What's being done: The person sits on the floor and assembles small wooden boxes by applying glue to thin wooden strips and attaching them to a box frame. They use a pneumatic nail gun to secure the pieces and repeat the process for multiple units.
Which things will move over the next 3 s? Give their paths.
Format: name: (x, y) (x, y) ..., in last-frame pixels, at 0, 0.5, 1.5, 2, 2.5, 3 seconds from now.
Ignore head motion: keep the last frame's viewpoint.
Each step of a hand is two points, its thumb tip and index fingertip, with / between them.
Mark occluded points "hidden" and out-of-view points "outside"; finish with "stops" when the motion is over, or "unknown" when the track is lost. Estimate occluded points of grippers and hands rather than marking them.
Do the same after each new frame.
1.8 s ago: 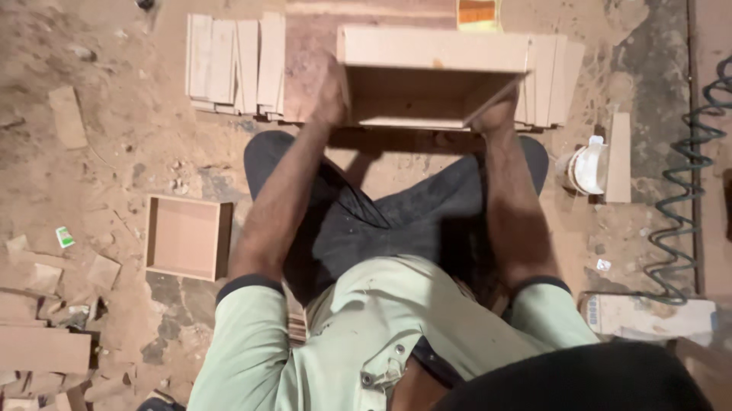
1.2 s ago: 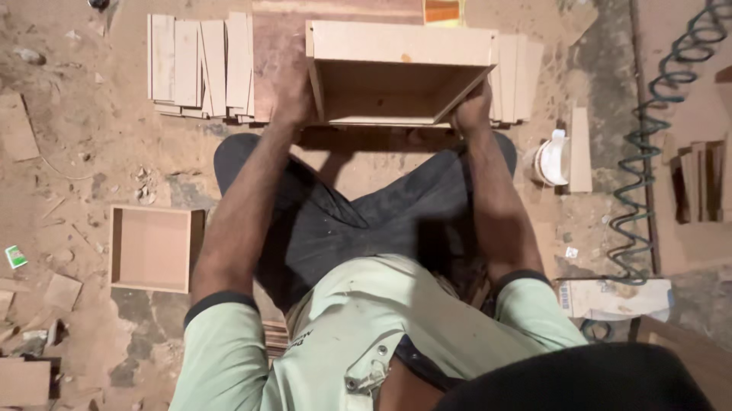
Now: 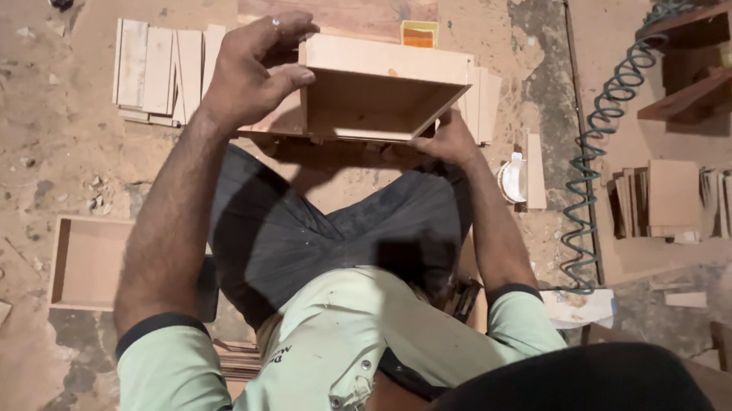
left hand: (310, 74)/(304, 20) (290, 120)/(282, 68) (393, 111)/(414, 37) (388, 110)/(409, 54) (388, 110)/(415, 59) (385, 108)/(410, 65)
right hand: (412, 141)/(418, 107) (463, 107)/(486, 20) (369, 116)/(386, 60) (358, 119)/(377, 62) (387, 148)/(402, 119) (373, 138)/(391, 104)

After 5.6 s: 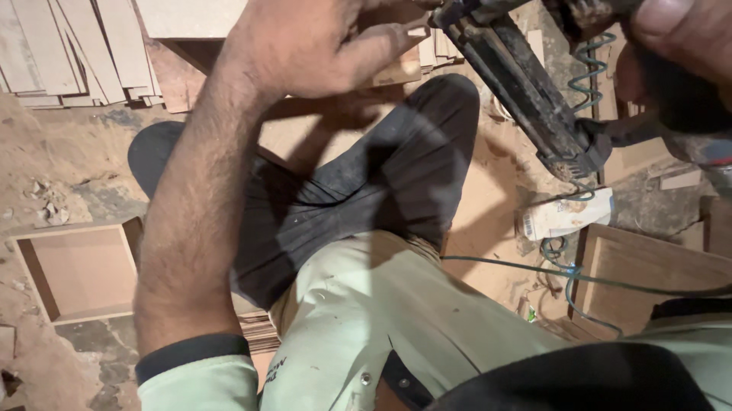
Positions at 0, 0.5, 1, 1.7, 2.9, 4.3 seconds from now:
shallow wooden box: hidden (226, 26) (229, 26) (230, 20) (271, 12) (273, 3)
pneumatic nail gun with air hose: (595, 57) (598, 46) (594, 16) (609, 3) outside outside
right hand: (641, 20)/(621, 67) (622, 16)/(624, 76) outside outside/(626, 10) outside outside

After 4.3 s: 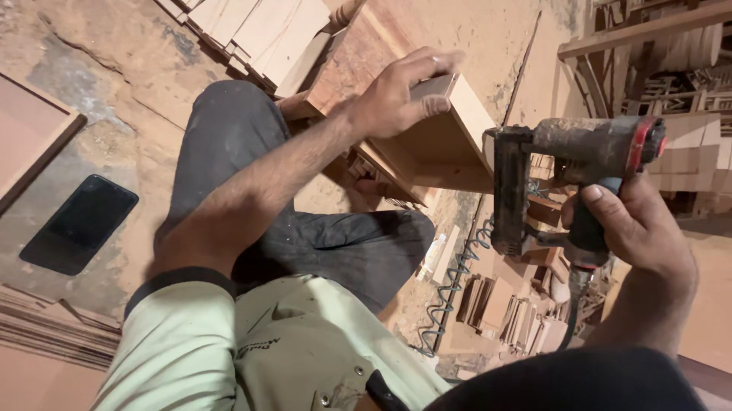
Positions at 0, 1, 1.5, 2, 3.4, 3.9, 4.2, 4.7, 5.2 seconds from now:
shallow wooden box: (440, 135) (445, 144) (437, 144) (435, 145) (452, 138) (415, 150) (385, 135) (397, 143) (390, 136)
pneumatic nail gun with air hose: (575, 177) (580, 171) (571, 116) (565, 114) (477, 253) (374, 288) (394, 294) stops
left hand: (446, 107)/(458, 60) (475, 121)/(456, 34) (474, 123)/(455, 34) (472, 123)/(453, 35) (480, 102)/(483, 52) (377, 113)/(380, 80) (317, 116)/(332, 94) (347, 105)/(344, 65) (369, 51)/(335, 60)
right hand: (591, 191)/(573, 180) (586, 195)/(583, 162) (582, 149)/(573, 136) (579, 152)/(571, 154) (491, 264)/(487, 243) (379, 278)/(376, 280) (407, 216)/(438, 185) (431, 175)/(421, 154) (395, 184)/(435, 156)

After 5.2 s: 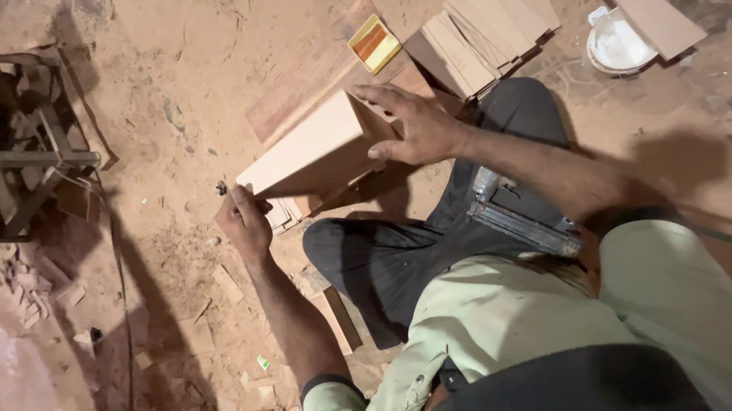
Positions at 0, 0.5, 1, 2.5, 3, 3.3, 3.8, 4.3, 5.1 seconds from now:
shallow wooden box: (320, 154) (324, 142) (331, 141) (299, 162) (297, 164) (292, 165) (296, 163) (315, 160) (329, 132)
pneumatic nail gun with air hose: (517, 211) (517, 211) (517, 211) outside outside (462, 14) (466, 28) (433, 65) (403, 57)
left hand: (236, 187)/(258, 193) (316, 170)/(284, 128) (352, 147)/(326, 78) (362, 95)/(372, 84) (361, 95)/(369, 75) (352, 101)/(365, 71) (358, 103)/(374, 87) (322, 131)/(338, 116) (274, 154)/(259, 133)
right hand: (373, 155)/(361, 90) (361, 156)/(347, 101) (372, 153)/(345, 100) outside outside outside outside (474, 50)/(524, 51) (437, 63)/(421, 17)

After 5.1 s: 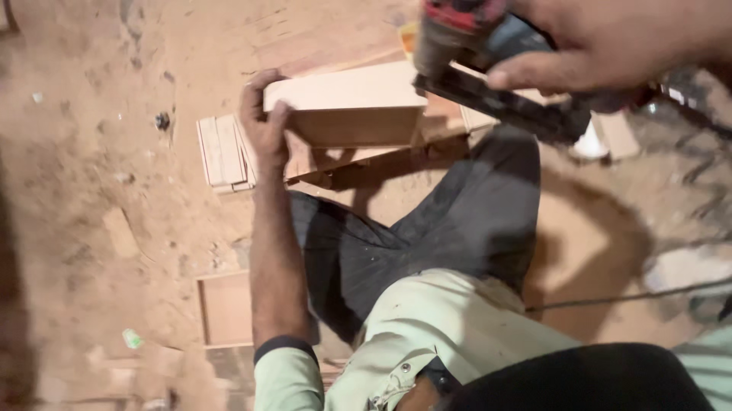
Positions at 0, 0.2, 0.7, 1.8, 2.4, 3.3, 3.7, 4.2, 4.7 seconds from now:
shallow wooden box: (349, 105) (371, 101) (356, 101) (329, 116) (356, 128) (367, 122) stops
pneumatic nail gun with air hose: (498, 57) (517, 26) outside (541, 116) (529, 141) (507, 131) stops
left hand: (285, 101)/(273, 73) (313, 97)/(294, 76) (333, 74)/(310, 59) (438, 113)/(401, 80) (411, 130)/(403, 50) (411, 133)/(394, 53) (408, 131)/(380, 49) (405, 128)/(394, 49) (408, 128)/(388, 56)
right hand: (508, 79)/(499, 36) (521, 71)/(515, 16) outside (555, 133)/(546, 122) (549, 163)/(527, 172) (529, 151)/(499, 136) (524, 154)/(495, 137) (526, 158)/(496, 141) (523, 157)/(500, 129)

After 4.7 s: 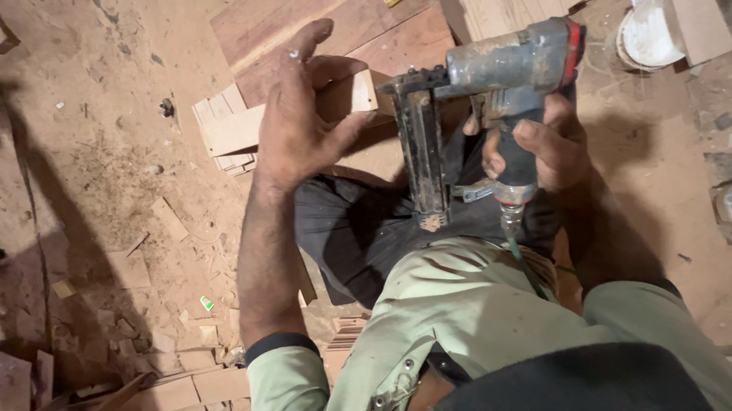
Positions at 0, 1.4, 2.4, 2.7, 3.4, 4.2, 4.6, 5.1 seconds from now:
shallow wooden box: (315, 118) (362, 130) (335, 202) (315, 208) (288, 264) (295, 264) (264, 272) (259, 275)
left hand: (372, 108)/(316, 32) (338, 221)/(294, 192) (316, 253)/(303, 245) (298, 261)/(298, 265) (272, 297)/(281, 299) (273, 297)/(282, 296) (258, 288)/(246, 311) (237, 149)/(238, 156)
right hand: (516, 129)/(488, 89) (459, 111)/(427, 122) (381, 269)/(360, 256) (432, 153)/(424, 138) (449, 158)/(442, 142) stops

